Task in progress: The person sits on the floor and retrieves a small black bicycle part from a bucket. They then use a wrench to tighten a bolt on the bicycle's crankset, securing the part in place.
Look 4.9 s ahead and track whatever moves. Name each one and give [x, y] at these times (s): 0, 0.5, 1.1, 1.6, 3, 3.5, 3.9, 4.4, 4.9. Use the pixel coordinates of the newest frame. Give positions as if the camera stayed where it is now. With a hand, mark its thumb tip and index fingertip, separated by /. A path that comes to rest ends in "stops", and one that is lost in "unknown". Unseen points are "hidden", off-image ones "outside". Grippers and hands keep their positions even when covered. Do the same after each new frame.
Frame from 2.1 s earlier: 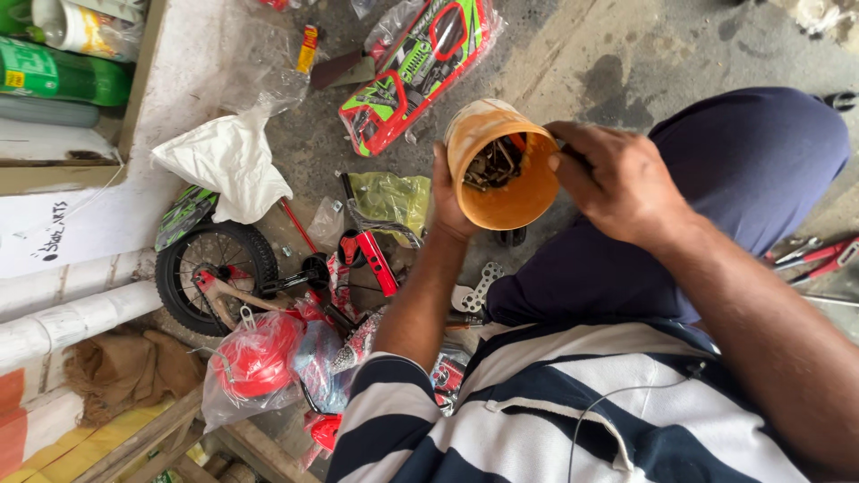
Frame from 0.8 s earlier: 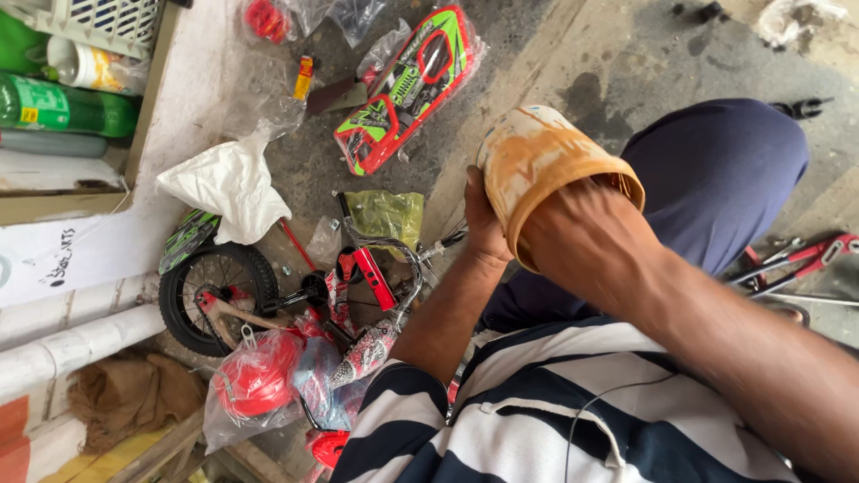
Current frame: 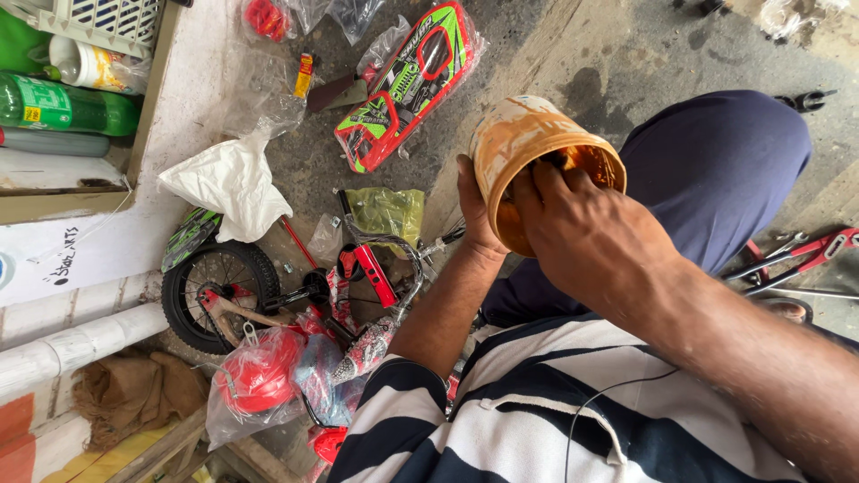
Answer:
left hand: [456, 161]/[524, 141] [466, 165]/[528, 146] [466, 163]/[524, 143] [452, 162]/[514, 137] [457, 155]/[520, 138] [462, 152]/[524, 138] [451, 152]/[511, 131] [467, 155]/[524, 137] [474, 157]/[530, 141]
right hand: [552, 227]/[535, 184] [529, 200]/[518, 169] [541, 202]/[536, 181] [579, 188]/[578, 178] [552, 216]/[532, 200] [529, 200]/[525, 183] [555, 190]/[555, 165] [526, 193]/[515, 167] [521, 187]/[523, 158]

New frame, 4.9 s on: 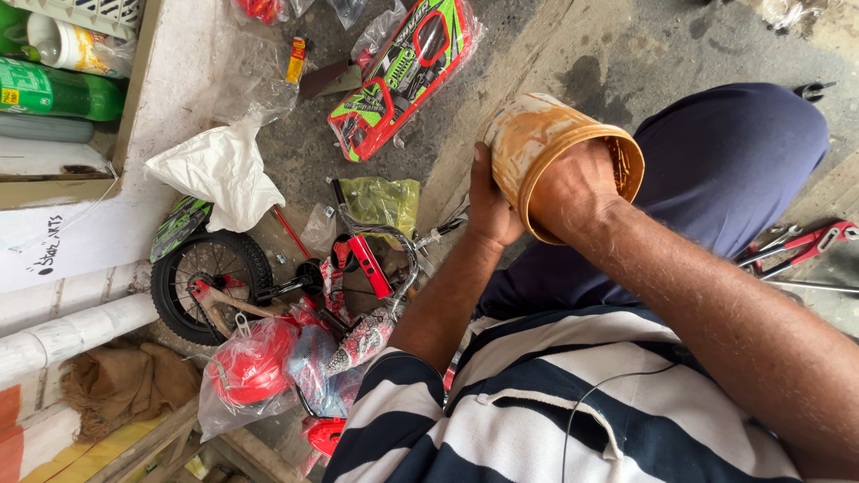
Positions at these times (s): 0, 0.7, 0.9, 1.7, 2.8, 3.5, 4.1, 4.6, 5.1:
orange plastic bucket: [560, 166] [549, 164] [540, 162] [518, 169] [520, 166] [536, 165] [535, 165] stops
small metal ring: hidden hidden [530, 203] [626, 145] hidden [629, 169] hidden hidden hidden
left hand: [473, 148]/[530, 131] [462, 148]/[520, 133] [454, 149]/[530, 145] [439, 148]/[509, 120] [446, 151]/[508, 126] [450, 156]/[503, 131] [453, 161]/[504, 138] [443, 156]/[500, 128] [446, 161]/[498, 133]
right hand: [521, 180]/[524, 149] [541, 188]/[535, 166] [538, 196]/[534, 186] [650, 141]/[642, 144] [577, 153]/[573, 141] [635, 171]/[622, 163] [525, 201]/[522, 182] [566, 218]/[564, 198] [543, 229]/[552, 230]

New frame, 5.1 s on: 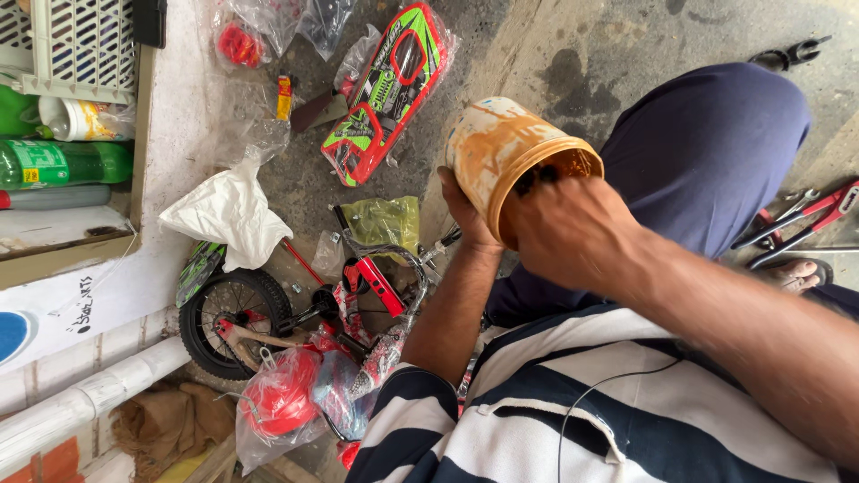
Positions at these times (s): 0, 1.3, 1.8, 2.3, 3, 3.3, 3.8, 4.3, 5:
orange plastic bucket: [521, 166] [502, 168] [522, 158] [546, 156] [572, 144] [575, 144] [579, 140] [588, 139] [586, 141]
left hand: [437, 172]/[485, 137] [427, 166]/[487, 115] [435, 163]/[500, 121] [457, 158]/[509, 124] [485, 145]/[531, 120] [490, 145]/[532, 122] [491, 146]/[529, 123] [498, 139]/[540, 119] [493, 140]/[536, 119]
right hand: [535, 230]/[545, 229] [553, 155]/[572, 150] [551, 184]/[541, 195] [516, 157]/[515, 145] [538, 133]/[541, 129] [552, 117]/[537, 123] [537, 156]/[546, 129] [591, 105]/[561, 107] [549, 163]/[540, 131]

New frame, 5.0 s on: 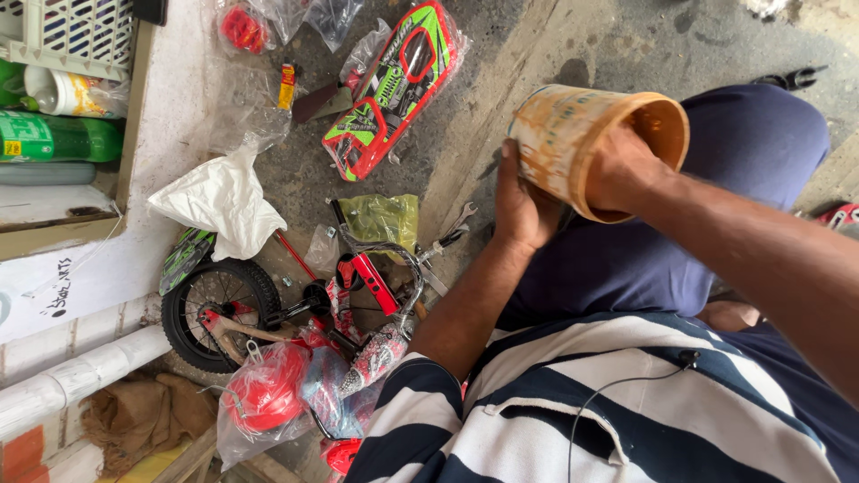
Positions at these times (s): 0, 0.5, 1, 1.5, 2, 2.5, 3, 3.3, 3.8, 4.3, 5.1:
orange plastic bucket: [597, 152] [509, 170] [502, 179] [502, 180] [510, 181] [482, 156] [460, 154] stops
black bicycle pedal: hidden [499, 245] [499, 245] [499, 245] [499, 245] [499, 245] [499, 245] [504, 217] hidden hidden hidden
small metal ring: hidden [556, 172] hidden hidden hidden hidden hidden hidden outside hidden hidden
left hand: [502, 145]/[545, 127] [441, 165]/[490, 136] [438, 170]/[487, 144] [423, 178]/[428, 165] [487, 191]/[480, 168] [456, 166]/[445, 151] [514, 251]/[482, 220] [510, 212]/[478, 193] [857, 126]/outside outside [834, 128]/[852, 114]
right hand: [556, 171]/[550, 139] [567, 169]/[555, 161] [559, 160]/[571, 150] [551, 153]/[563, 156] [552, 153]/[566, 158] [609, 154]/[607, 148] [588, 166]/[586, 153] [611, 215]/[605, 202] outside outside outside

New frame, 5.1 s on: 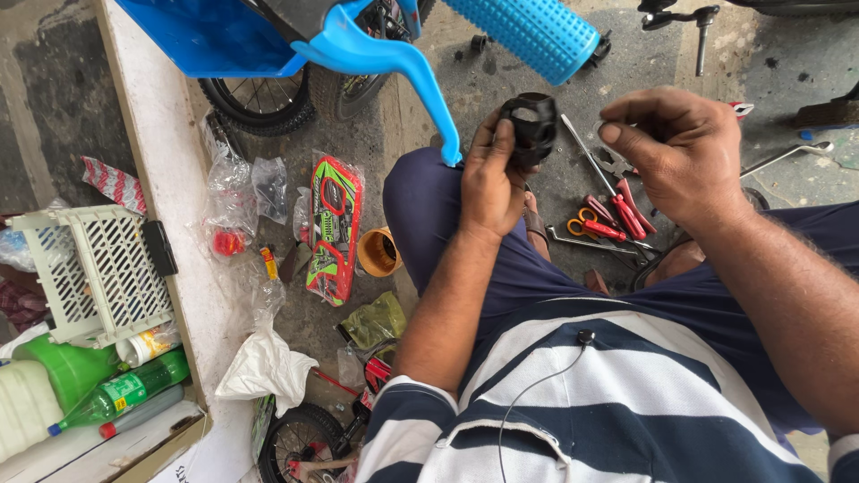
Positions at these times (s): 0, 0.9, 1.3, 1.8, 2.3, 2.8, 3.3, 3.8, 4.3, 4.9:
black bicycle pedal: [529, 129] [560, 133] [558, 135] [557, 137] [550, 137] [530, 144] [543, 145] [546, 147] [588, 147] [518, 130]
left hand: [505, 126]/[518, 108] [531, 126]/[548, 113] [528, 128]/[547, 113] [525, 129]/[546, 113] [521, 127]/[548, 110] [515, 131]/[537, 112] [519, 142]/[531, 141] [523, 142]/[535, 142] [570, 160]/[557, 144] [493, 128]/[503, 119]
right hand: [606, 129]/[609, 119] [579, 153]/[572, 137] [604, 158]/[582, 145] [592, 171]/[565, 143] [593, 145]/[587, 139] [591, 147]/[584, 138] [608, 148]/[589, 134] [600, 160]/[581, 130] [639, 107]/[576, 126] [589, 155]/[578, 148]

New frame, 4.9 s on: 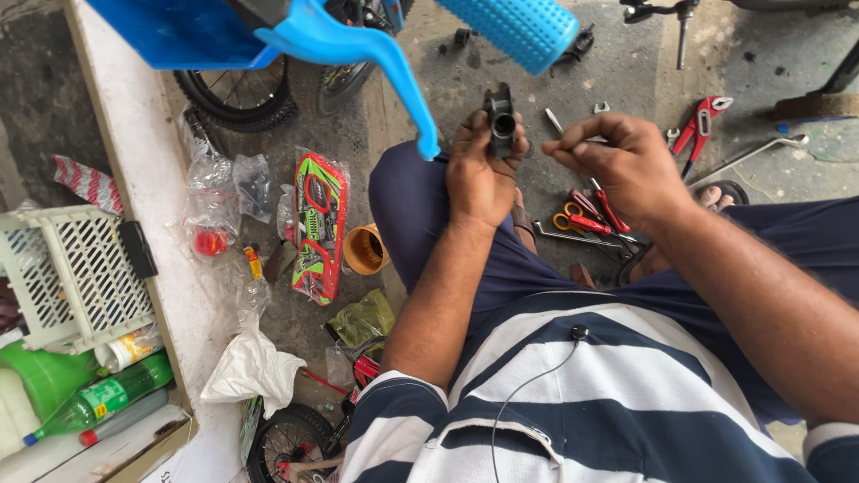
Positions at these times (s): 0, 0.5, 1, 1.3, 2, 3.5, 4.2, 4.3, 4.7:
black bicycle pedal: [501, 121] [526, 129] [544, 134] [544, 134] [541, 133] [655, 100] [657, 49] stops
left hand: [479, 121]/[489, 112] [499, 123]/[508, 119] [517, 125]/[525, 122] [515, 125]/[525, 121] [514, 126]/[527, 122] [647, 86]/[640, 56] [649, 35]/outside [651, 31]/outside [652, 30]/outside
right hand: [576, 147]/[565, 140] [578, 148]/[576, 129] [569, 140]/[568, 135] [592, 141]/[589, 129] [589, 150]/[586, 130] [666, 119]/[687, 97] [668, 94]/[656, 80] [656, 92]/[644, 86] [653, 89]/[644, 92]

